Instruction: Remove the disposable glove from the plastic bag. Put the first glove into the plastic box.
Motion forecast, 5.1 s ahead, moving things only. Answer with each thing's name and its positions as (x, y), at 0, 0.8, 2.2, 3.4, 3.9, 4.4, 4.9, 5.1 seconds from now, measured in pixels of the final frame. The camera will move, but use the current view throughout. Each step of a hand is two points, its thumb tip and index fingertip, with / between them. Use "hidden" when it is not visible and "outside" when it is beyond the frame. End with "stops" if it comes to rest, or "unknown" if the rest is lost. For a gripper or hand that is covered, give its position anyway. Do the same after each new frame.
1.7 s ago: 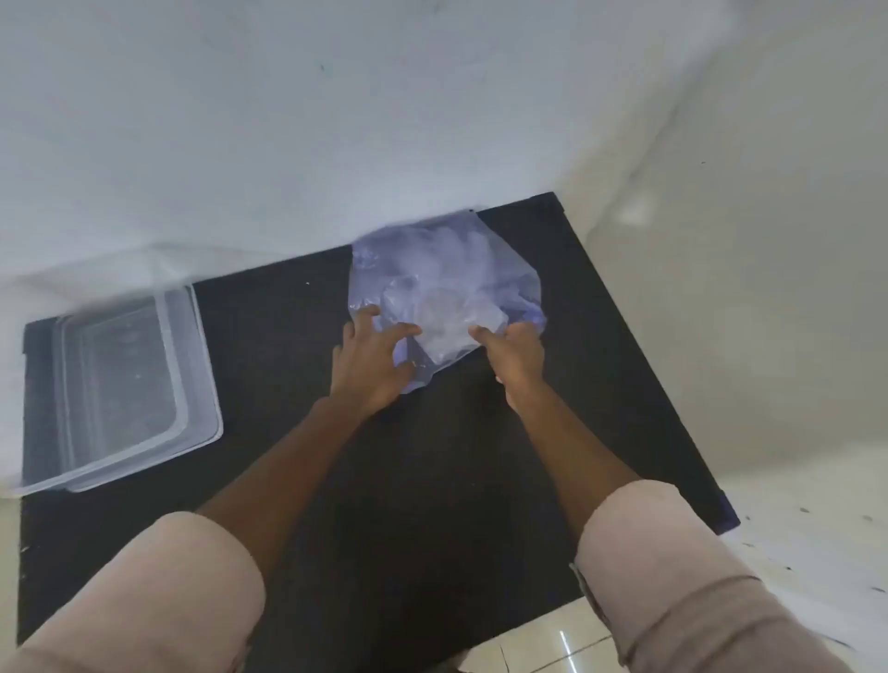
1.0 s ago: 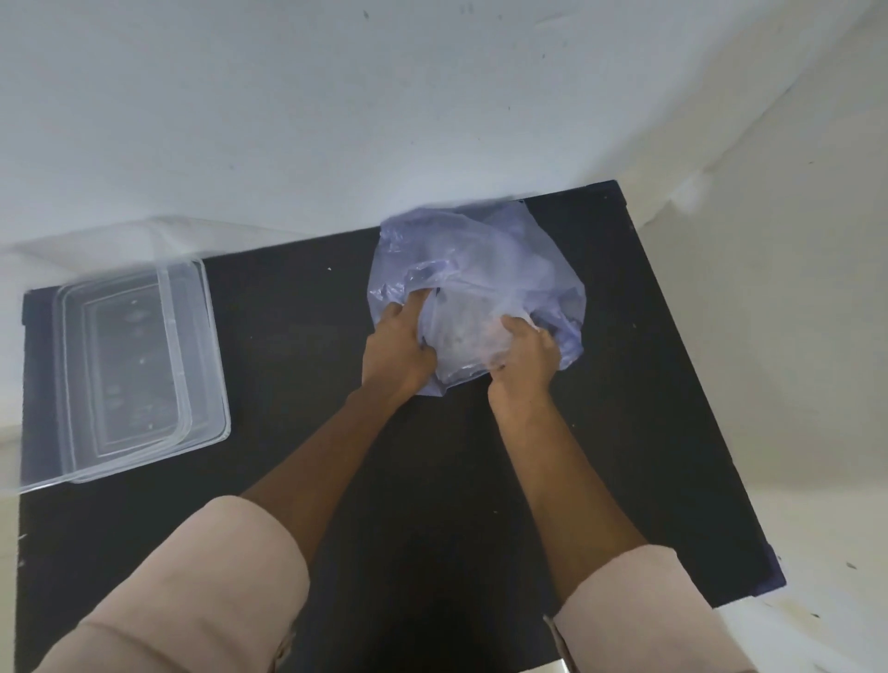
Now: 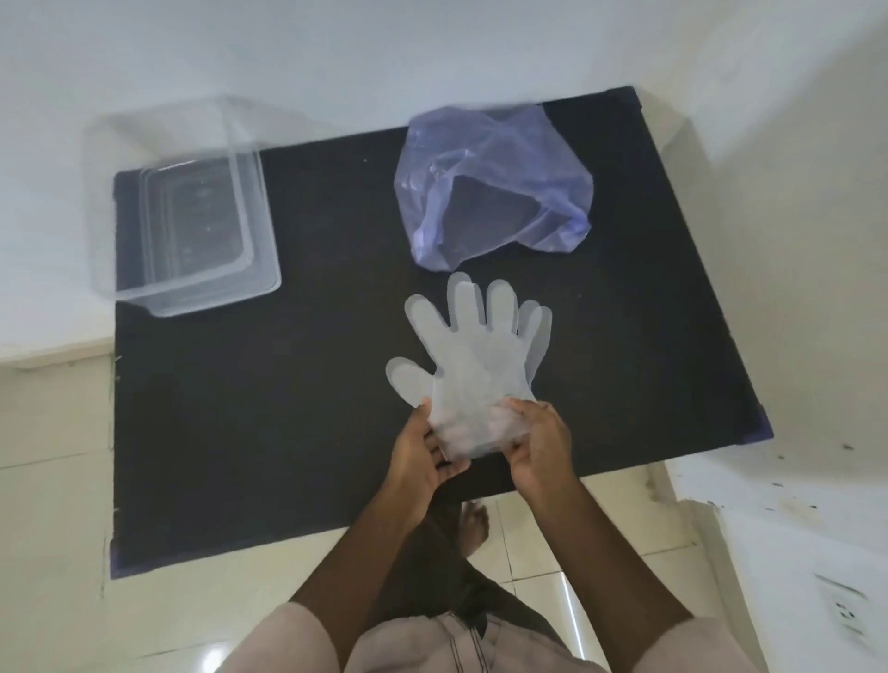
clear disposable glove: (475, 368) (391, 376) (395, 364) (395, 360) (406, 326) (410, 260) (344, 277) (323, 267)
clear disposable glove: (479, 369) (432, 368) (434, 371) (417, 391) (423, 381) (429, 374) (418, 379) (418, 379)
left hand: (432, 403)/(452, 412) (315, 418)/(332, 425) (334, 439)/(336, 423) (407, 478)/(388, 422) (406, 482)/(389, 416) (376, 425)/(375, 373) (290, 252)/(298, 247) (278, 248)/(279, 249)
right hand: (500, 408)/(511, 403) (381, 451)/(383, 427) (371, 405)/(370, 413) (396, 360)/(401, 359) (412, 280)/(417, 282) (387, 197)/(390, 210) (306, 255)/(309, 240) (352, 298)/(364, 201)

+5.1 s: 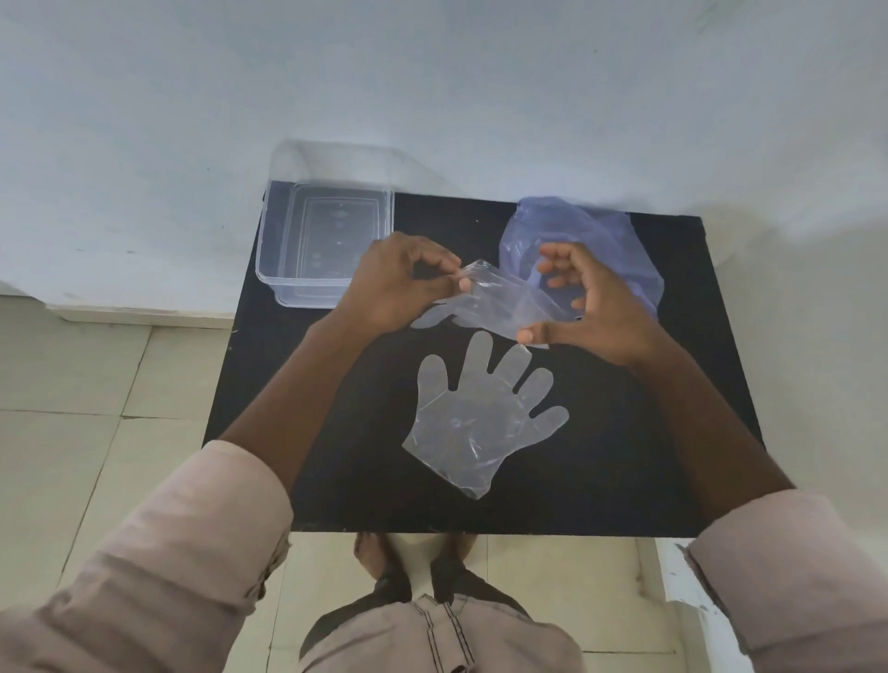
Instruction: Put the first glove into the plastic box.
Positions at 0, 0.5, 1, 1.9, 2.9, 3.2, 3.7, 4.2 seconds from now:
clear disposable glove: (497, 303) (477, 302) (484, 307) (413, 315) (316, 218) (311, 185) (263, 28) (310, 135)
left hand: (471, 281)/(463, 281) (433, 286)/(433, 278) (445, 277)/(445, 272) (354, 230)/(348, 238) (264, 155)/(281, 161) (264, 130)/(279, 132) outside (281, 171)/(286, 182)
right hand: (517, 331)/(534, 262) (529, 290)/(520, 292) (523, 278)/(517, 286) (481, 241)/(469, 246) (353, 160)/(352, 164) (355, 124)/(342, 132) outside (338, 177)/(339, 194)

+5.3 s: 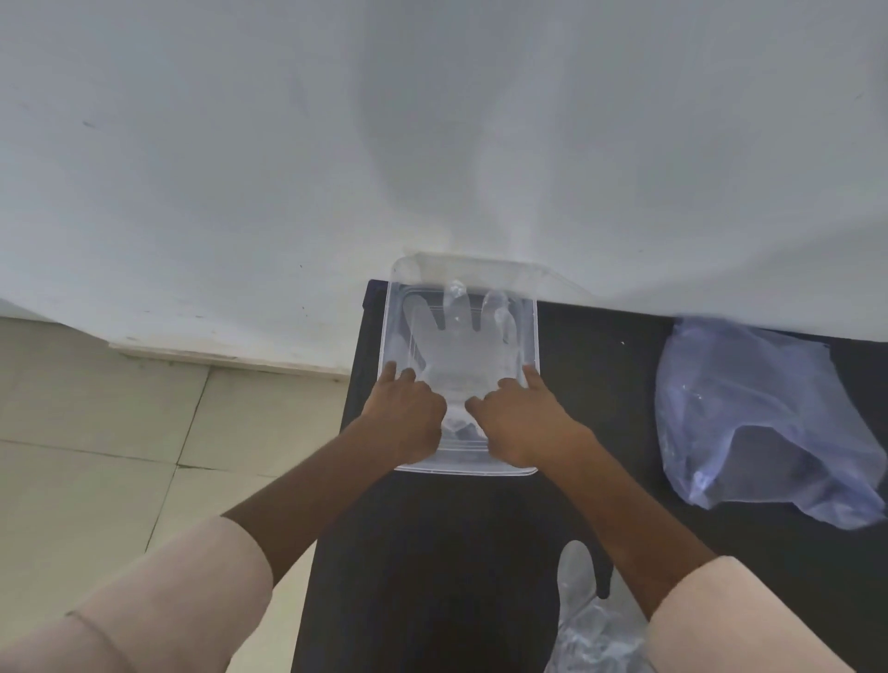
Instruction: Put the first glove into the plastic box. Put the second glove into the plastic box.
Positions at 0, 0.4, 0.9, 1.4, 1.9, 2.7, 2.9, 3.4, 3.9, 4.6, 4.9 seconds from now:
clear disposable glove: (461, 358) (459, 362) (463, 368) (468, 401) stops
clear disposable glove: (599, 631) (599, 631) (599, 631) (599, 631) (599, 631) (629, 620) (639, 627) (651, 633) (662, 638) (670, 667) outside
left hand: (433, 424)/(429, 411) (441, 406)/(446, 373) (444, 418)/(434, 357) (495, 344)/(499, 331) (636, 490)/(645, 477) outside/(551, 669) outside/(547, 658) outside outside outside outside
right hand: (494, 427)/(482, 411) (474, 374)/(472, 359) (485, 353)/(510, 313) (544, 352)/(542, 337) (653, 490)/(642, 473) outside outside outside outside outside outside

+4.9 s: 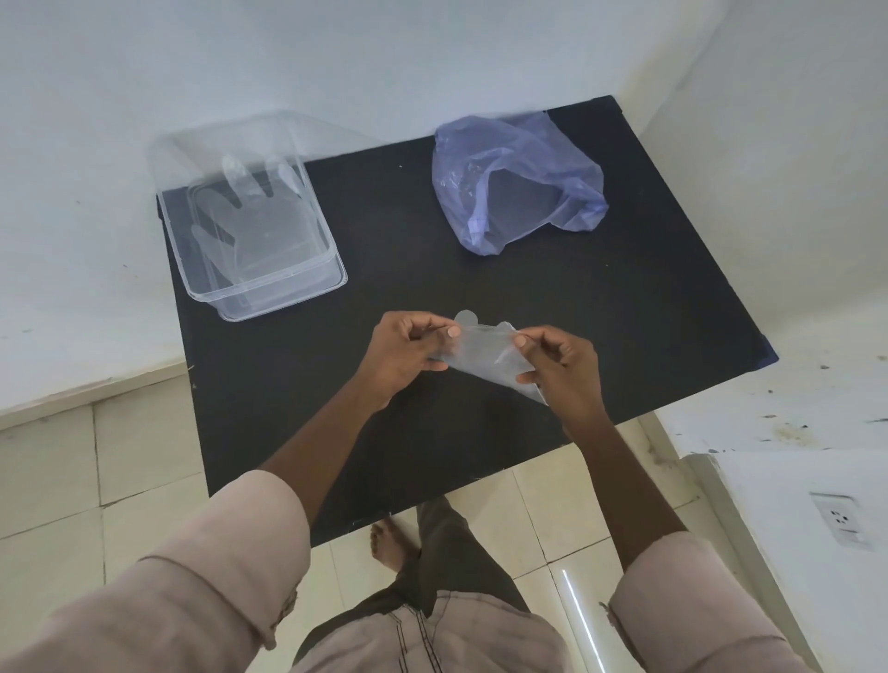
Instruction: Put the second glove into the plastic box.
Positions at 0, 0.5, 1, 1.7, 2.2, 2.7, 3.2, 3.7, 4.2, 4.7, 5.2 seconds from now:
clear disposable glove: (491, 354) (452, 319) (319, 213) (182, 58) (248, 170) (250, 192) (266, 225) (268, 230) (284, 255) stops
left hand: (456, 329)/(459, 329) (397, 264)/(407, 271) (202, 117)/(215, 118) outside/(80, 22) (196, 181)/(209, 189) (217, 197)/(226, 205) (258, 254)/(256, 256) (262, 266)/(262, 265) (146, 185)/(157, 174) (146, 179)/(150, 166) (146, 164)/(146, 149)
right hand: (519, 337)/(516, 339) (475, 255)/(466, 265) (296, 91)/(289, 97) outside (261, 170)/(257, 182) (258, 179)/(257, 191) (266, 212)/(265, 222) (273, 242)/(279, 236) (224, 221)/(233, 232) (209, 222)/(210, 228) (221, 219)/(218, 228)

